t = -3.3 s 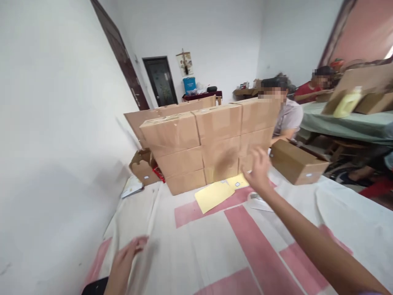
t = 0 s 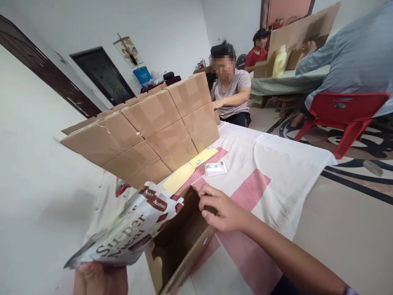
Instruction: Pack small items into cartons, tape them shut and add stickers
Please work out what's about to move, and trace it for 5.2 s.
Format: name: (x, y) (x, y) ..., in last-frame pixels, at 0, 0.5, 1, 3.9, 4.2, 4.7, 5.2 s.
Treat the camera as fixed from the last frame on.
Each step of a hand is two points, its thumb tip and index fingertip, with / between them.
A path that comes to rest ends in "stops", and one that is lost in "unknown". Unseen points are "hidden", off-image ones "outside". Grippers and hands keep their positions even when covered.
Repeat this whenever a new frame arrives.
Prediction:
small brown carton: (181, 244) (182, 230) (180, 228) (178, 235) (175, 233) (181, 231) (182, 227)
right hand: (203, 213)/(204, 217) (207, 194)/(210, 196) (206, 197)/(208, 198) (198, 222)/(188, 198) (197, 219)/(185, 211) (220, 157)/(218, 160) (215, 165)/(218, 164)

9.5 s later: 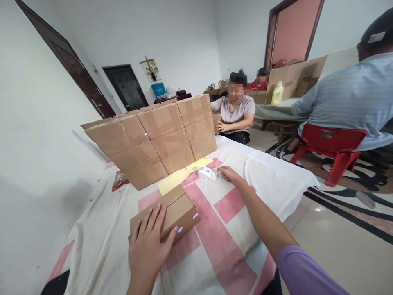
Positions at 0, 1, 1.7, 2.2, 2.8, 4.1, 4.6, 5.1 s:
small brown carton: (168, 216) (167, 216) (167, 218) (166, 237) (166, 235) (169, 234) (168, 237) (169, 238)
strip of clear tape: hidden hidden hidden (183, 196) (169, 207) (171, 212) (170, 212) (170, 216)
left hand: (170, 226)/(164, 207) (169, 226)/(164, 208) (170, 224)/(165, 207) (166, 229)/(167, 211) (160, 226)/(155, 203) (162, 226)/(170, 216) (163, 227)/(169, 216) (161, 231)/(171, 222)
right hand: (216, 170)/(220, 172) (214, 173)/(216, 175) (216, 173)/(217, 176) (183, 202)/(180, 201) (174, 218)/(163, 196) unknown

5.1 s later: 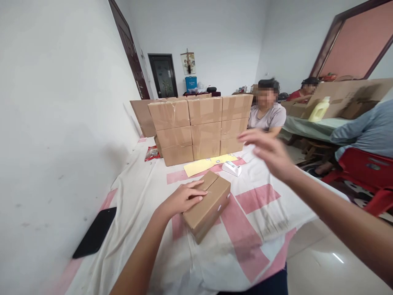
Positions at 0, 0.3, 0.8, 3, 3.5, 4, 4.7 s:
small brown carton: (206, 205) (204, 203) (204, 195) hidden hidden (202, 203) (205, 203)
blue-edged white sticker: hidden hidden hidden (230, 178) (227, 183) (228, 183) (229, 187)
left hand: (201, 198)/(208, 194) (196, 195)/(207, 194) (188, 188)/(198, 188) unknown
right hand: (245, 153)/(236, 145) (225, 166)/(223, 167) (233, 200)/(219, 175) (229, 178)/(228, 181) (227, 182)/(225, 182) (228, 182)/(226, 183) (227, 185)/(229, 188)

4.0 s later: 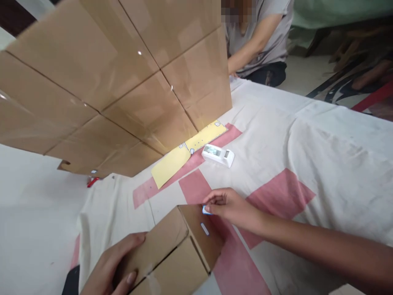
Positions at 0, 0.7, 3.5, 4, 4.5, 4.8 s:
small brown carton: (172, 252) (172, 261) (182, 234) (167, 246) (221, 238) (286, 112)
blue-edged white sticker: (206, 210) (207, 225) hidden hidden hidden hidden
right hand: (204, 211)/(204, 209) (203, 224)/(209, 224) (224, 259)/(208, 222) (212, 258)/(208, 245) (304, 293)/(256, 192) (320, 147)/(317, 112)

